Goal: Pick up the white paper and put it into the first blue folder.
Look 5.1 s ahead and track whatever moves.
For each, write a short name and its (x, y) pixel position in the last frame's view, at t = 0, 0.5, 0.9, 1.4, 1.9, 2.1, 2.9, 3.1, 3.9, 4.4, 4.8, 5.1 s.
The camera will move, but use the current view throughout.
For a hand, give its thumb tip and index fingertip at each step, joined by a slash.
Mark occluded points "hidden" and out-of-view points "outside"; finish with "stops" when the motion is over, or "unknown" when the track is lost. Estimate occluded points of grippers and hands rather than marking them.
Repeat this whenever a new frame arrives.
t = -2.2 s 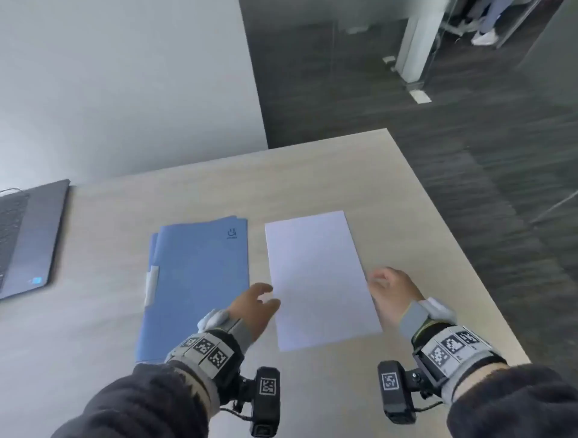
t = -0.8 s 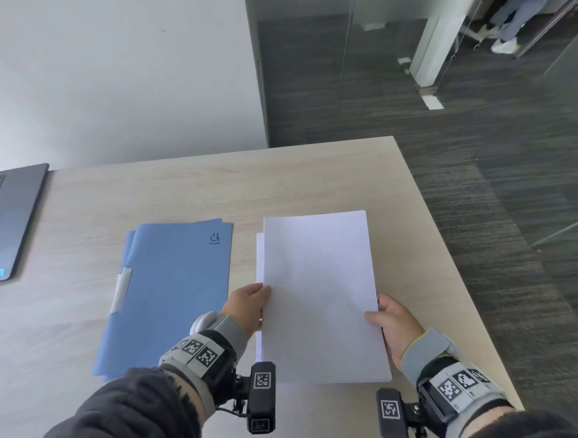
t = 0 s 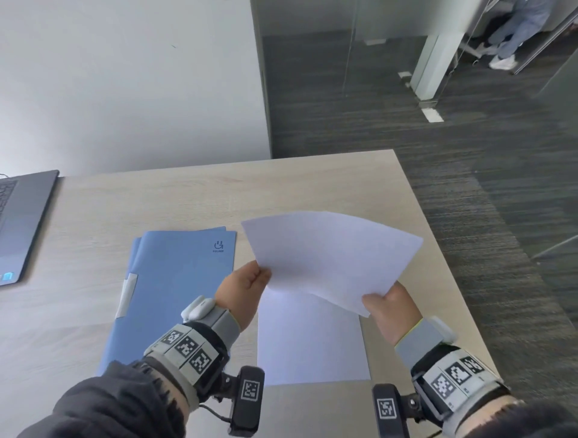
white paper sheet: (327, 257) (334, 265) (312, 278) (274, 299) (201, 293) (189, 294) (185, 304) (186, 305) (206, 289) (285, 264) (229, 280) (182, 291)
blue folder with white clip: (176, 298) (176, 298) (176, 298) (176, 298) (149, 307) (138, 313) (131, 322) (131, 322) (139, 313) (172, 297) (153, 291) (111, 305)
left hand: (265, 270)/(270, 279) (270, 283)/(269, 297) (255, 292)/(256, 306) (181, 343)/(178, 321) (129, 354)/(108, 327) (123, 368)/(118, 353) (120, 340)/(115, 338) (102, 342)/(105, 338) (138, 385)/(139, 323) (117, 369)/(117, 319) (96, 353)/(103, 326) (89, 360)/(95, 369)
right hand: (368, 297)/(355, 287) (366, 302)/(363, 306) (355, 311)/(344, 303) (310, 325)/(299, 313) (237, 318)/(227, 309) (224, 316)/(214, 311) (220, 318)/(209, 311) (221, 318)/(211, 311) (235, 313)/(230, 301) (292, 297)/(293, 287) (256, 307)/(251, 297) (220, 311)/(207, 306)

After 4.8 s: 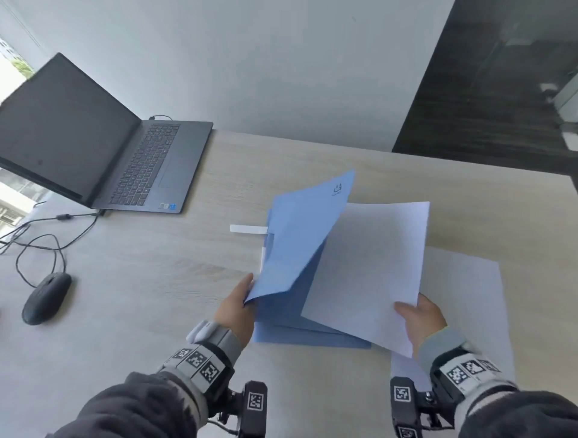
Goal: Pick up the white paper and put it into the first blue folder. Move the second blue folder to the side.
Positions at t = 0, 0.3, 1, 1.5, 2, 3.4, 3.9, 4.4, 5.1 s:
white paper sheet: (370, 269) (327, 267) (314, 270) hidden hidden hidden hidden hidden hidden
blue folder with white clip: (298, 257) (265, 259) (275, 256) (317, 274) (311, 275) (319, 298) (317, 306) (314, 305) (292, 301)
left hand: (251, 298)/(253, 275) (247, 302)/(249, 312) (248, 301)/(253, 302) (269, 334)/(275, 298) (261, 314)/(263, 302) (267, 282)/(248, 249) (262, 294)/(252, 291) (254, 288)/(257, 292) (249, 293)/(250, 283)
right hand: (397, 306)/(391, 294) (361, 297)/(351, 289) (346, 297)/(339, 289) (345, 288)/(353, 296) (342, 288)/(349, 299) (357, 305)/(349, 296) (357, 313)/(349, 304) (349, 312)/(344, 304) (329, 310)/(322, 303)

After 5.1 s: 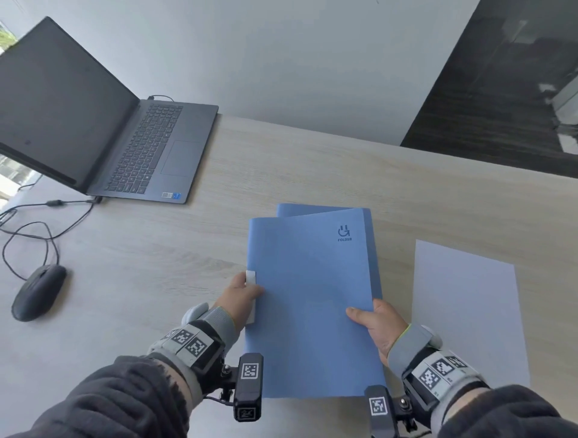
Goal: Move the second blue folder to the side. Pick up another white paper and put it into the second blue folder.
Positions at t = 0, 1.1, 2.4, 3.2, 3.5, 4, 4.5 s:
white paper sheet: (470, 312) (470, 312) outside (549, 326) (564, 309) (543, 324) (451, 298)
blue folder with white clip: (312, 303) (219, 274) hidden (216, 263) stops
left hand: (265, 293)/(263, 281) (197, 272)/(180, 243) (549, 374)/(564, 365) (526, 317)/(520, 305) (541, 298)/(548, 298) (514, 319)/(526, 313) (390, 302)/(369, 275)
right hand: (346, 311)/(339, 304) (316, 271)/(309, 274) outside outside outside (568, 361)/(563, 364) (501, 342)/(496, 337)

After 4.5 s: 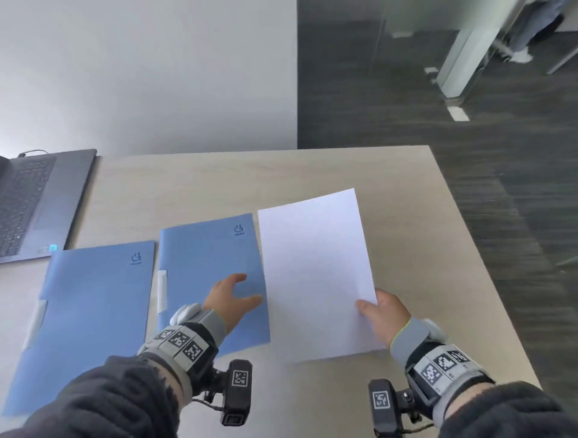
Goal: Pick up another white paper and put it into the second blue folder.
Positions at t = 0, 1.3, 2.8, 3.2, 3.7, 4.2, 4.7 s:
white paper sheet: (317, 275) (288, 263) (273, 258) (273, 256) (278, 257) (296, 261) (248, 283)
blue folder with white clip: (212, 282) (224, 267) (244, 304) (248, 305) (239, 302) (251, 286) (213, 267)
left hand: (259, 296)/(245, 275) (175, 320)/(178, 288) (187, 317)/(185, 299) (138, 296)/(141, 286) (202, 360)/(196, 305) (205, 350)/(203, 304) (181, 315)/(188, 321)
right hand: (358, 302)/(351, 299) (322, 289)/(320, 284) (296, 297)/(294, 300) (295, 296)/(294, 300) (295, 296)/(291, 298) (303, 290)/(298, 288) (290, 305)/(282, 301)

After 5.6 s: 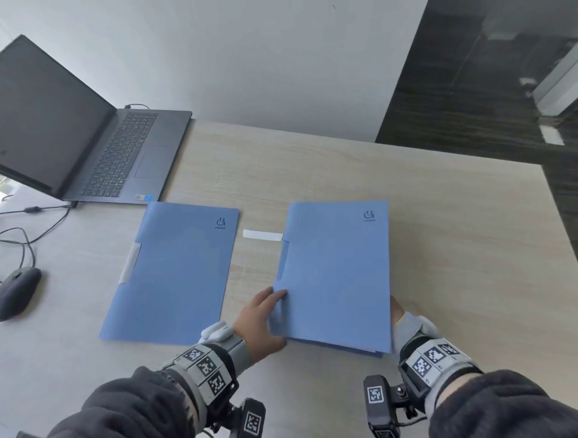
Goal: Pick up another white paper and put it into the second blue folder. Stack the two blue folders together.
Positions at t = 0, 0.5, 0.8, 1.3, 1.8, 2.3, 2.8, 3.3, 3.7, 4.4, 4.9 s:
blue folder with white clip: (334, 274) (325, 285) (323, 288) (325, 288) (318, 285) (335, 290) (335, 306) (344, 310) (364, 313) (355, 311) (221, 286)
left hand: (283, 338)/(284, 291) (275, 312)/(274, 299) (267, 318)/(271, 303) (285, 308)/(276, 292) (272, 308)/(271, 288) (278, 290)/(261, 272) (280, 287)/(267, 283) (289, 292)/(273, 275) (304, 286)/(306, 290) (309, 291)/(307, 285) (176, 309)/(175, 296)
right hand: (365, 299)/(355, 301) (357, 302)/(355, 296) (364, 301)/(378, 307) (365, 305)/(376, 314) (378, 286)/(377, 285) (372, 307)/(365, 295) (376, 315)/(367, 302) (387, 322)/(378, 307) (409, 330)/(400, 316) (398, 328)/(388, 312) (265, 300)/(263, 292)

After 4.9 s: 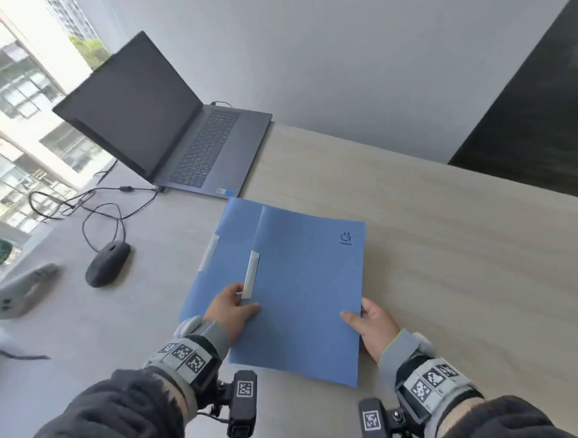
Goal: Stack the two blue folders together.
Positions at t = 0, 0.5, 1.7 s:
blue folder with white clip: (303, 294) (257, 268) (424, 323)
left hand: (261, 309)/(257, 294) (213, 280)/(208, 261) (366, 330)/(351, 294)
right hand: (345, 316)/(342, 308) (290, 287)/(290, 289) (486, 361)/(477, 354)

